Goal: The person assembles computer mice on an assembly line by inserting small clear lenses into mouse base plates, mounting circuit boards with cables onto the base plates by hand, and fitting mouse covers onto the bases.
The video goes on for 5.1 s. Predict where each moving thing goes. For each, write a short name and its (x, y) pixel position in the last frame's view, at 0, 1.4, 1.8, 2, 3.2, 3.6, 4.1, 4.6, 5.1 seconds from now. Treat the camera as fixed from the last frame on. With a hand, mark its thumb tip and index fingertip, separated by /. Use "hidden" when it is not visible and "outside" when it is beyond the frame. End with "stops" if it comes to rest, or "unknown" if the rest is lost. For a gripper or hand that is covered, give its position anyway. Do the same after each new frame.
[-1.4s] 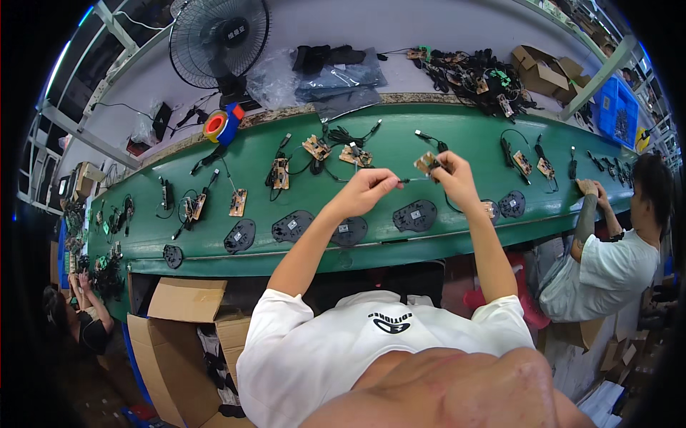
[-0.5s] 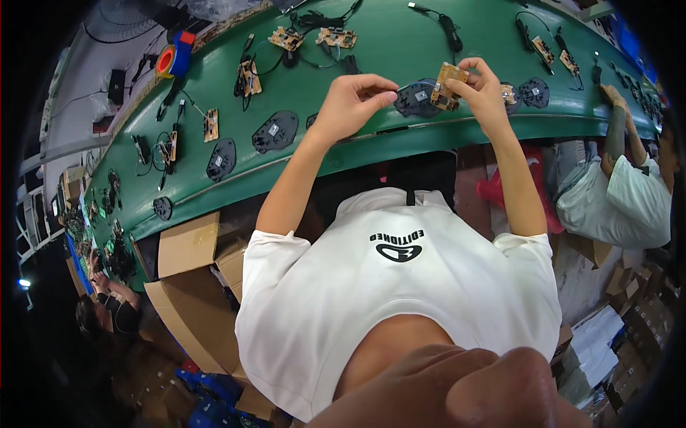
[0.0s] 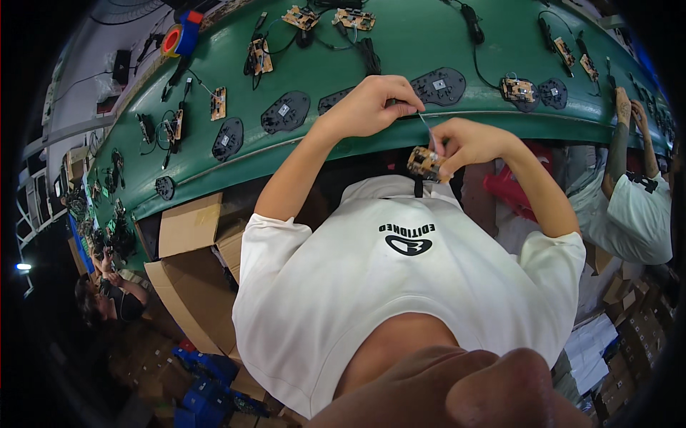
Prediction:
tan circuit board with cable: (426, 164) (441, 72) (439, 71) (438, 70) (434, 71) (437, 68) (436, 74) stops
left hand: (412, 108)/(418, 106) (408, 98)/(407, 93) (400, 109)/(403, 101) (395, 101)/(406, 93) (405, 99)/(410, 91) (403, 103)/(408, 95) (412, 93)/(416, 85) (407, 100)/(408, 90) (397, 102)/(406, 94)
right hand: (443, 170)/(429, 153) (425, 72)/(430, 63) (424, 71)/(428, 61) (422, 70)/(427, 61) (421, 69)/(426, 59) (422, 69)/(429, 61) (428, 73)/(433, 66) stops

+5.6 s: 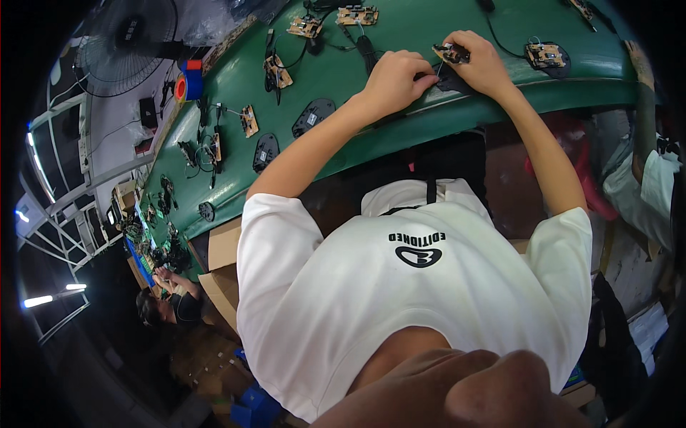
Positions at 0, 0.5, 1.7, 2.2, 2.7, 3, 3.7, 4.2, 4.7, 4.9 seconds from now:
tan circuit board with cable: (451, 52) (459, 55) (464, 63) (467, 71) (445, 71) (458, 72) (456, 71) (459, 72) (461, 71) (465, 70)
left hand: (435, 81)/(430, 74) (438, 77)/(437, 70) (446, 80)/(444, 64) (448, 78)/(453, 60) (442, 85)/(441, 62) (445, 82)/(443, 63) (447, 84)/(445, 64) (448, 85)/(449, 67) stops
right hand: (445, 54)/(448, 43) (455, 57)/(454, 45) (466, 74)/(460, 48) (478, 83)/(465, 65) (453, 86)/(451, 70) (471, 81)/(458, 62) (478, 76)/(469, 60) (481, 77)/(470, 62) (478, 68)/(474, 57) (479, 67)/(475, 55)

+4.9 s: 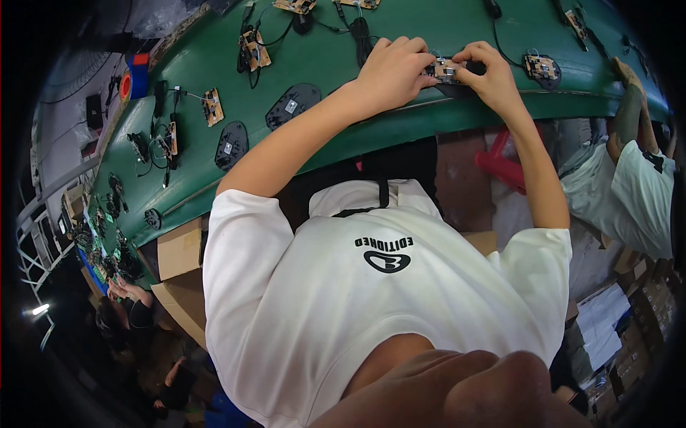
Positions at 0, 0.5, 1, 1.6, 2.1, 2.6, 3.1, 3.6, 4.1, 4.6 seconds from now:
tan circuit board with cable: (445, 71) (445, 69) (438, 20) outside outside outside (224, 75) (253, 96) (271, 91) (271, 85)
black mouse base plate: (448, 81) (448, 78) (441, 26) outside outside (370, 4) (219, 89) (252, 118) (271, 110) (271, 101)
left hand: (431, 80)/(432, 61) (428, 83)/(433, 57) (312, 96)/(297, 69) (294, 126)/(281, 104) (299, 126)/(287, 101) (281, 117)/(267, 90) (206, 91)/(208, 67) (230, 107)/(245, 95) (245, 101)/(259, 93) (235, 95)/(248, 76)
right hand: (459, 68)/(456, 57) (466, 77)/(460, 54) (439, 30)/(446, 6) (429, 2)/outside outside unknown

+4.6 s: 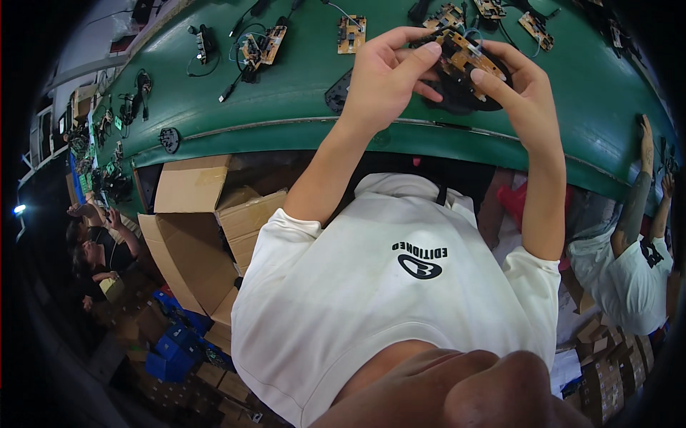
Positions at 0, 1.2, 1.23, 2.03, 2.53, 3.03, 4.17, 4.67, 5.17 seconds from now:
tan circuit board with cable: (467, 61) (501, 96) (502, 97) (519, 105) (511, 101) (509, 105) (520, 97) (570, 64) (604, 87)
black mouse base plate: (471, 77) (506, 110) (507, 112) (521, 120) (516, 116) (514, 118) (527, 115) (573, 91) (605, 102)
left hand: (433, 44)/(440, 35) (463, 83)/(460, 75) (464, 83)/(463, 76) (491, 97)/(485, 102) (478, 84)/(472, 92) (477, 88)/(472, 94) (484, 66)/(484, 81) (561, 70)/(556, 68) (450, 5)/outside
right hand: (475, 67)/(473, 46) (505, 100)/(499, 78) (505, 101)/(499, 79) (521, 109)/(514, 82) (530, 117)/(512, 74) (522, 121)/(509, 80) (553, 110)/(516, 68) (544, 88)/(567, 44) unknown

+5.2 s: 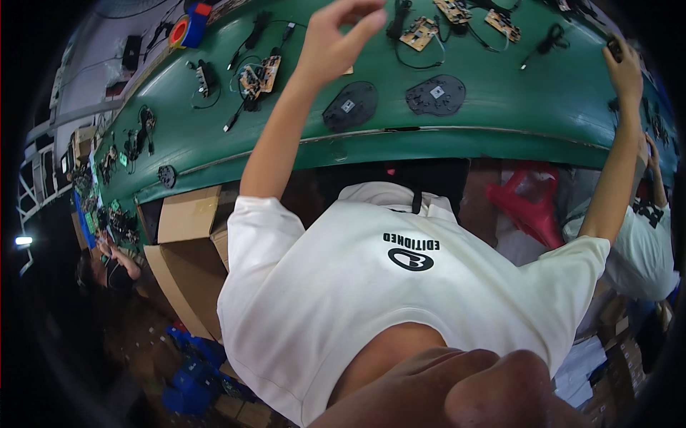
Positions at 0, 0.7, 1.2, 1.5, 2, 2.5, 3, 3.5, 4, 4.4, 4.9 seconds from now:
tan circuit board with cable: (552, 52) (587, 67) stops
black mouse base plate: (556, 65) (589, 71) stops
black mouse base plate: hidden hidden hidden hidden hidden (298, 54) (272, 85) (315, 94) (300, 111) (307, 115) (309, 112)
black mouse base plate: hidden hidden hidden hidden hidden (296, 76) (271, 104) (265, 90) (274, 109) (282, 109) (244, 126)
black mouse base plate: hidden hidden hidden hidden hidden hidden hidden (209, 121) (180, 139) stops
black mouse base plate: hidden hidden hidden outside outside (271, 104) (264, 124) (239, 113) (218, 126) (231, 148) (216, 147)
left hand: (386, 20)/outside (272, 93)/(262, 82) outside outside outside (296, 91)/(279, 47) (264, 117)/(257, 97) (245, 112)/(235, 98) (224, 127)/(214, 115) (227, 141)/(223, 119) (211, 131)/(219, 121)

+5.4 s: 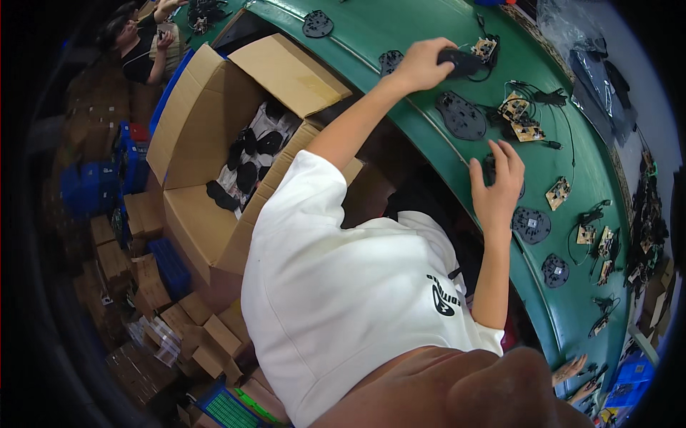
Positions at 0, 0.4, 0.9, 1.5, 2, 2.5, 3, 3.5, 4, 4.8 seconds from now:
black mouse base plate: (459, 62) (386, 30) (373, 32) stops
left hand: (451, 64)/(448, 41) (382, 35)/(374, 25) (342, 14)/(335, 5) (378, 48)/(375, 27) (448, 126)/(454, 91) (424, 147)/(442, 123) (419, 149)/(424, 126) (412, 144)/(415, 123) (406, 136)/(405, 114) (402, 131)/(403, 112)
right hand: (476, 161)/(492, 141) (503, 177)/(516, 164) (538, 214)/(548, 206) (517, 200)/(533, 185) (506, 184)/(528, 164) (611, 164)/(626, 169) (613, 129)/(624, 127) (615, 122)/(622, 127) (615, 117)/(612, 121) (619, 110)/(615, 119)

